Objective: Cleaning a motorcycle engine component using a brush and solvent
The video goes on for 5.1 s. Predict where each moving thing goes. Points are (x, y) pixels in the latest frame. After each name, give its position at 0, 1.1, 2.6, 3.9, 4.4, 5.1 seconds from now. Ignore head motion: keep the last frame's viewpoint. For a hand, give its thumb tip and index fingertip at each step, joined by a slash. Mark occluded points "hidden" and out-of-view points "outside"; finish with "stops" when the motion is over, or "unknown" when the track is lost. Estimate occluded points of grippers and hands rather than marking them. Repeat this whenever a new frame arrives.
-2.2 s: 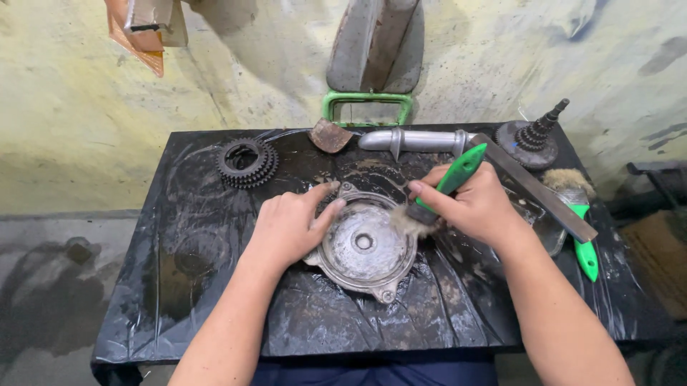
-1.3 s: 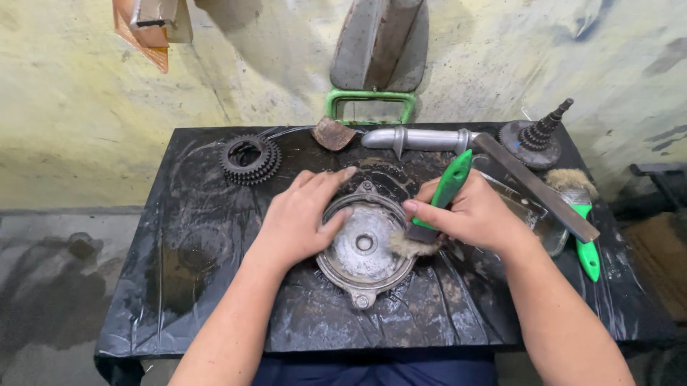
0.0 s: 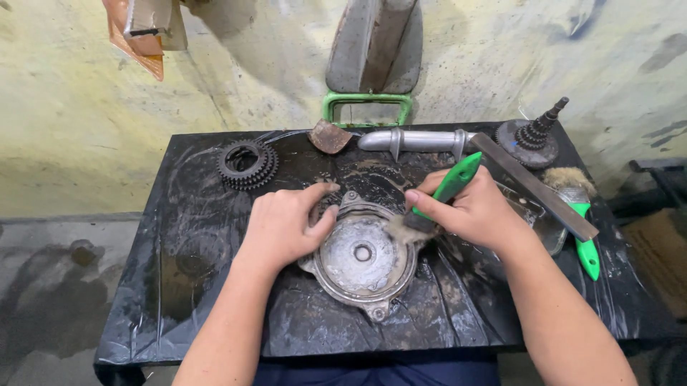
round silver engine cover: (363, 253) (359, 260) (360, 265) (352, 272) (353, 277) (352, 278)
green-handled paintbrush: (439, 198) (435, 198) (433, 201) (428, 196) (424, 198) (422, 199)
left hand: (332, 216)/(334, 190) (341, 220)/(337, 184) (338, 227)/(357, 198) (346, 236)/(351, 203) (342, 230)/(332, 210) (340, 240)/(345, 203)
right hand: (408, 193)/(413, 211) (407, 193)/(409, 208) (411, 194)/(412, 213) (403, 190)/(413, 211) (394, 197)/(399, 207) (392, 195)/(401, 203)

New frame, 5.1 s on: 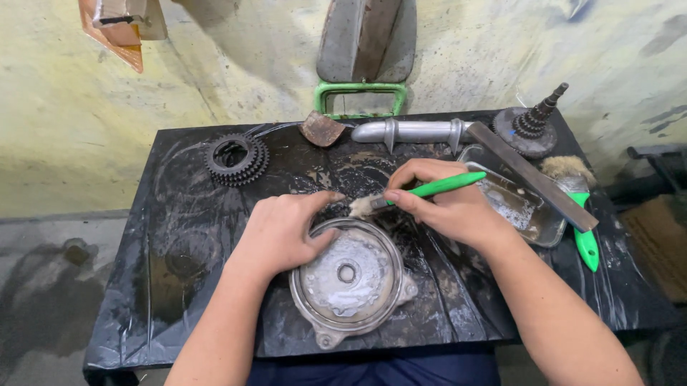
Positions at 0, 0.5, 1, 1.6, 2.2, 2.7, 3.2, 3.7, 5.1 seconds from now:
round silver engine cover: (347, 274) (348, 273) (347, 274) (351, 258) (350, 240) stops
green-handled paintbrush: (416, 192) (421, 201) (429, 196) (427, 183) (436, 180) (428, 180) (432, 181) (425, 192) (427, 202)
left hand: (333, 236)/(338, 198) (338, 232)/(345, 203) (337, 230)/(338, 222) (330, 221)/(331, 210) (324, 210)/(322, 194) (323, 210)/(329, 177) (320, 212)/(323, 178) (321, 213)/(321, 173) (324, 211)/(324, 180)
right hand: (385, 189)/(395, 197) (387, 200)/(410, 214) (399, 200)/(418, 213) (394, 187)/(408, 196) (407, 174)/(421, 193) (404, 171)/(407, 191) (399, 179)/(405, 186) (392, 188)/(397, 194) (395, 211)/(395, 215)

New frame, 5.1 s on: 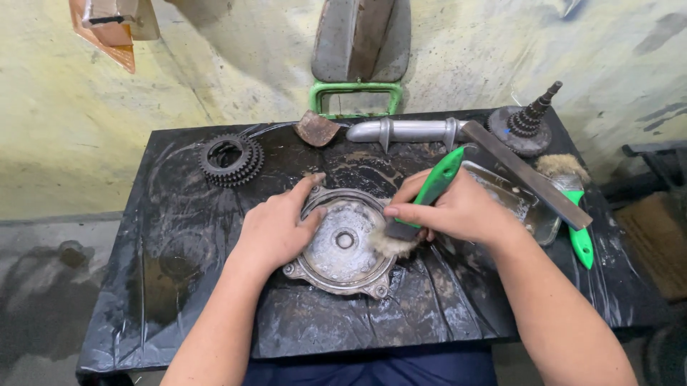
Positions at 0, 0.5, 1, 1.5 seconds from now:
green-handled paintbrush: (422, 202) (425, 190) (426, 187) (423, 194)
right hand: (390, 211)/(390, 215) (391, 190)/(393, 197) (395, 184)/(397, 193) (388, 200)/(394, 209)

